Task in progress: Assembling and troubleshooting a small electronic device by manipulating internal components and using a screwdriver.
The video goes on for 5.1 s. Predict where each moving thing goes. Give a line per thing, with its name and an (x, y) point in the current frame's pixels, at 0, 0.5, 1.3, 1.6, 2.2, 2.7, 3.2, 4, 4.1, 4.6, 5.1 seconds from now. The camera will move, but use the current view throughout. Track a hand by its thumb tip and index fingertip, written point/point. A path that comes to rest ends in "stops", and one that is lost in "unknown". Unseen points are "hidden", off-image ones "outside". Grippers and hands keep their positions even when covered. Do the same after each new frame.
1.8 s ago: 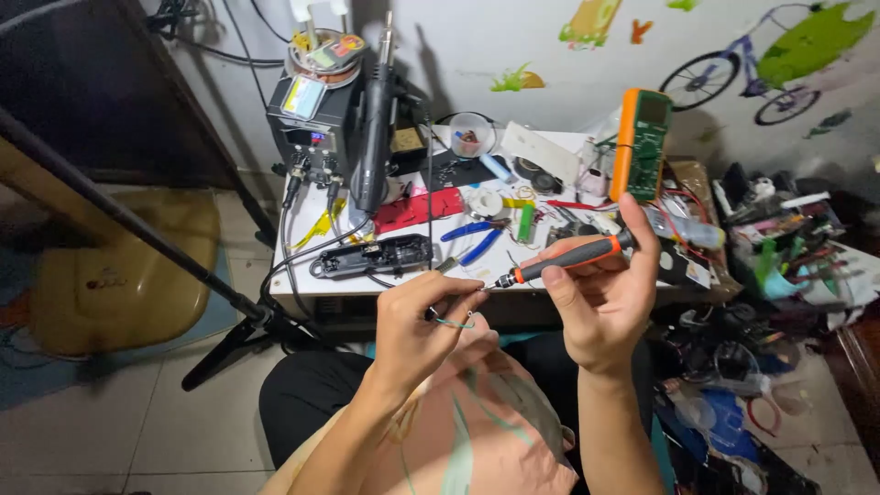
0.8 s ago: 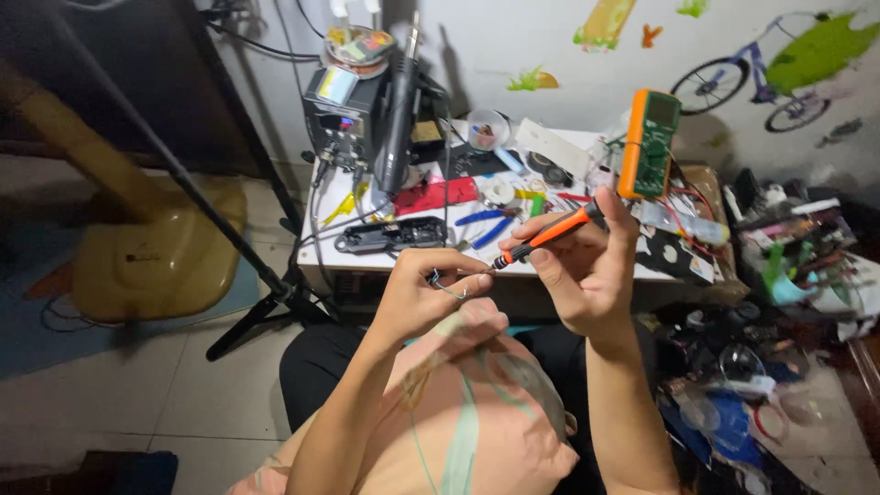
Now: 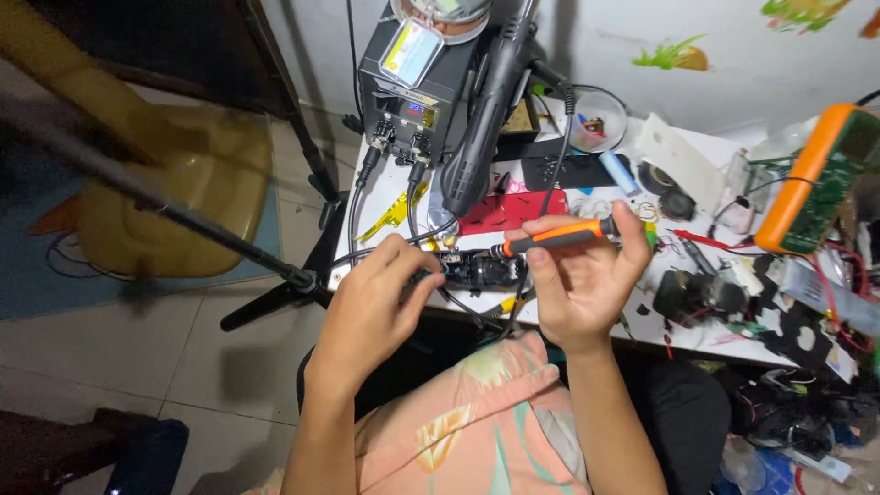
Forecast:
orange and grey screwdriver: (557, 238) (545, 239) (526, 240) (526, 240) (531, 243) (532, 244) (524, 243) (515, 248) (512, 248) (469, 241) (455, 242)
black plastic device housing: (465, 271) (470, 243) (464, 248) (464, 246) (464, 246) (468, 249) (465, 249) (458, 251) (458, 251) (446, 251) (455, 269)
small green circuit board with wires: (411, 286) (447, 270) (440, 280) (438, 280) (434, 278) (445, 280) (447, 285) (445, 286) (445, 285) (439, 283) (437, 284)
left hand: (438, 276)/(439, 270) (458, 264)/(447, 265) (464, 266)/(457, 271) (464, 268)/(455, 270) (464, 268)/(455, 271) (472, 267)/(461, 273) (472, 267)/(457, 279) (468, 267)/(453, 280) (468, 267)/(453, 280) (463, 263)/(450, 278) (461, 271)/(451, 276)
right hand: (534, 252)/(628, 202) (527, 252)/(601, 222) (511, 254)/(576, 226) (512, 254)/(579, 225) (515, 253)/(584, 226) (517, 256)/(585, 229) (511, 256)/(572, 229) (505, 260)/(558, 236) (503, 261)/(555, 237) (476, 258)/(485, 240) (455, 235)/(445, 215)

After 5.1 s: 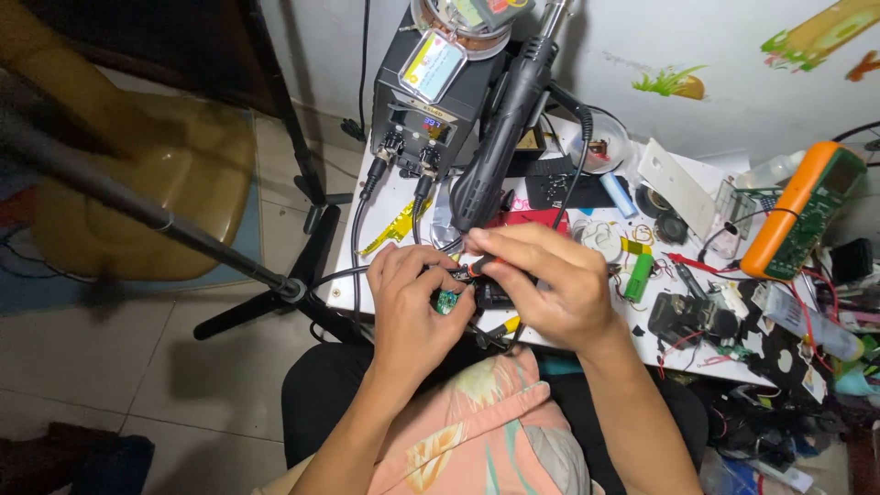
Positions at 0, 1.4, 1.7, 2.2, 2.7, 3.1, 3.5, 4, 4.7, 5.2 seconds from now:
orange and grey screwdriver: (480, 265) (497, 263) (491, 268) (500, 269) (491, 272) (493, 269) (509, 259) (575, 241) (558, 241) (569, 268)
small green circuit board with wires: (445, 301) (442, 294) (443, 293) (441, 293) (438, 289) (435, 286) (440, 289) (443, 295) (454, 301) (448, 301)
left hand: (469, 289)/(460, 293) (466, 288)/(455, 295) (466, 287)/(453, 292) (465, 289)/(455, 292) (461, 285)/(448, 289) (461, 285)/(449, 289) (468, 288)/(454, 290) (467, 289)/(458, 290) (496, 296)/(472, 265) (485, 280)/(483, 281)
right hand: (480, 258)/(471, 238) (490, 260)/(485, 216) (469, 276)/(476, 241) (496, 265)/(489, 225) (463, 274)/(473, 235) (463, 268)/(475, 225) (479, 269)/(495, 225) (553, 234)/(592, 202) (525, 237)/(559, 209) (554, 271)/(608, 229)

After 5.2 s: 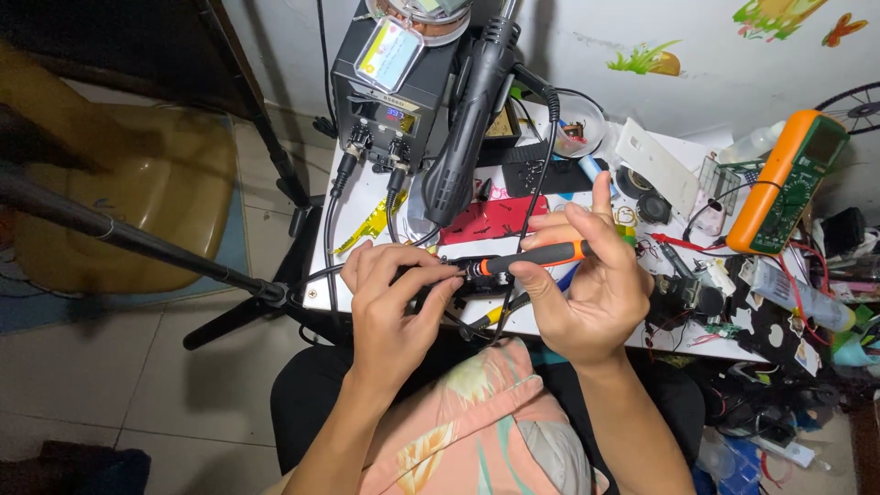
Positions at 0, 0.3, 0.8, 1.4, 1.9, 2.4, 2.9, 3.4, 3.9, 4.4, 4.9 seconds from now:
orange and grey screwdriver: (533, 257) (533, 259) (511, 265) (537, 254) (532, 262) (515, 264) stops
black plastic device housing: (458, 276) (454, 278) (458, 286) (447, 296) (451, 289) (446, 276) (444, 270) stops
small green circuit board with wires: (419, 298) (419, 307) (418, 320) (418, 335) (420, 321) (415, 298) (412, 286) (413, 285) (410, 287) hidden hidden
left hand: (457, 275)/(454, 276) (451, 273)/(451, 273) (453, 280)/(453, 279) (421, 293)/(420, 289) (422, 282)/(422, 289) (431, 274)/(421, 277) (418, 299)/(406, 277) (428, 295)/(413, 259) (415, 302)/(411, 282) (408, 301)/(417, 270) (417, 295)/(423, 266)
right hand: (519, 261)/(570, 214) (516, 264)/(570, 217) (496, 265)/(528, 212) (518, 255)/(583, 212) (514, 267)/(599, 247) (503, 270)/(574, 250) (509, 273)/(570, 262) stops

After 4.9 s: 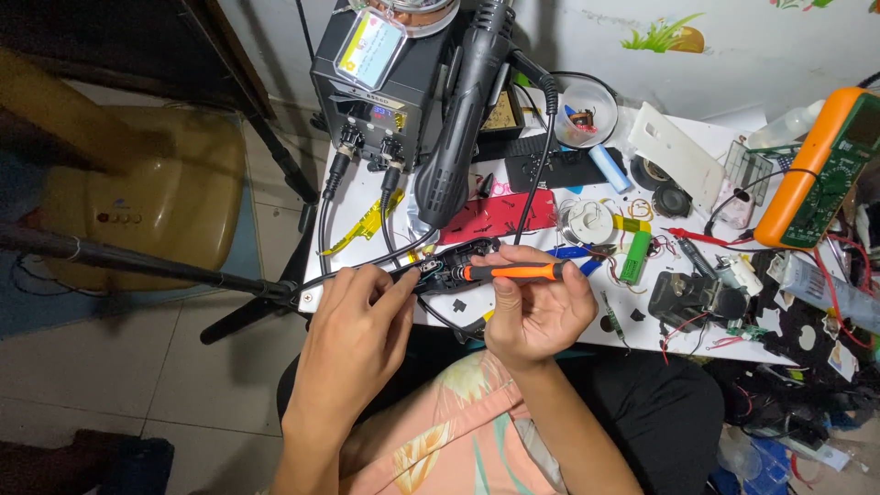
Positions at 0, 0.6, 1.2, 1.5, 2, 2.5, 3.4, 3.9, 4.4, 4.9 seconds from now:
orange and grey screwdriver: (514, 272) (510, 260) (507, 260) (505, 261) (500, 261) (479, 262) (465, 262) (420, 248) (418, 261) (399, 268)
black plastic device housing: (437, 272) (435, 277) (434, 272) (432, 271) (433, 265) (431, 267) (426, 268) (429, 276) (421, 285) (421, 286)
left hand: (408, 300)/(414, 270) (410, 306)/(401, 279) (416, 298)/(402, 287) (414, 296)/(412, 269) (417, 298)/(413, 269) (416, 296)/(410, 270) (416, 297)/(411, 269) (413, 297)/(407, 270) (415, 299)/(402, 283) (414, 298)/(402, 280)
right hand: (508, 279)/(568, 269) (504, 269)/(567, 258) (500, 267)/(560, 257) (499, 267)/(559, 256) (493, 268)/(552, 258) (473, 270)/(517, 260) (457, 268)/(487, 261) (426, 253)/(429, 235) (394, 263)/(396, 228) (406, 260)/(378, 218)

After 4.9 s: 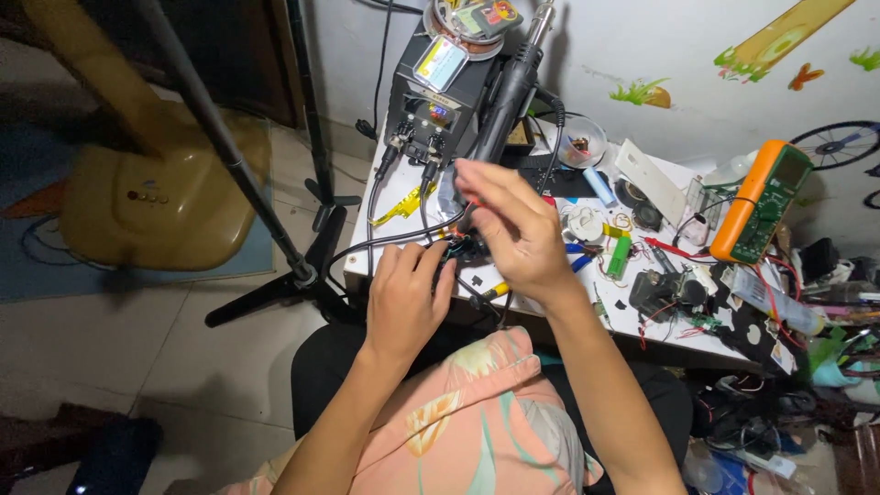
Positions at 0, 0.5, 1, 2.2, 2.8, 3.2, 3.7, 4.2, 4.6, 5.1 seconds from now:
orange and grey screwdriver: (467, 210) (479, 219) (478, 214) (482, 219) (483, 219) (478, 219) (673, 194) (636, 203) (635, 222) (628, 240)
black plastic device housing: (459, 252) (457, 254) (455, 252) (456, 257) (457, 254) (450, 257) (475, 250) stops
small green circuit board with wires: (441, 266) (437, 268) (436, 268) (437, 270) (437, 269) (435, 270) (448, 257) (447, 262) (445, 259) (456, 256)
right hand: (473, 205)/(458, 170) (457, 223)/(465, 180) (473, 210)/(457, 171) (450, 225)/(465, 175) (461, 228)/(465, 179) (452, 228)/(453, 176) (650, 181)/(678, 179) (637, 231)/(620, 225) (615, 254)/(608, 232) (767, 273)/(745, 253)

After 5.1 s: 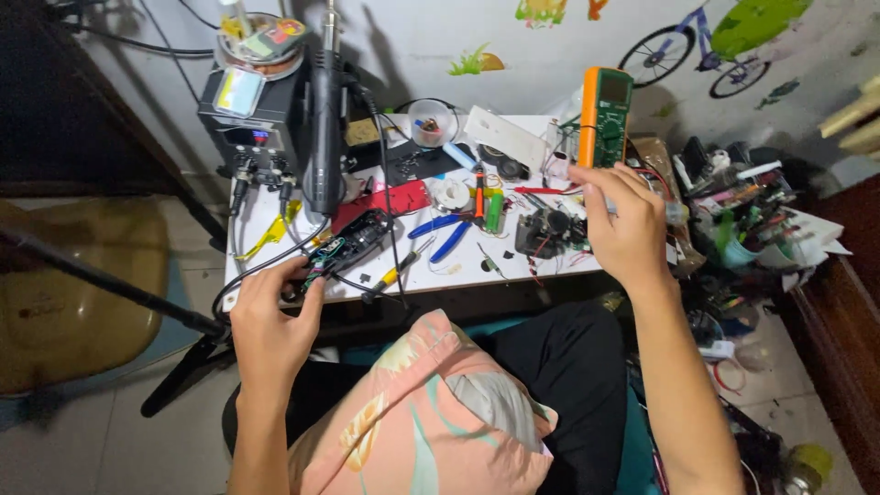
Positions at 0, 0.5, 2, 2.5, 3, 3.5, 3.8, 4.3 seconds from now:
green battery with wires: (494, 210) (490, 207) (447, 363) (429, 332) (396, 307) (419, 296) (432, 273) (388, 277)
left hand: (318, 277)/(304, 260) (315, 286)/(300, 260) (408, 341)/(428, 329) (396, 331)/(386, 333) (355, 300)/(348, 301) (421, 344)/(421, 347) (365, 315)/(367, 309) (324, 311)/(313, 297)
right hand: (588, 185)/(565, 174) (482, 233)/(493, 191) (463, 359)/(460, 362) (441, 373)/(435, 286) (406, 349)/(399, 273) (414, 320)/(421, 264) (392, 319)/(382, 301) (332, 311)/(328, 303)

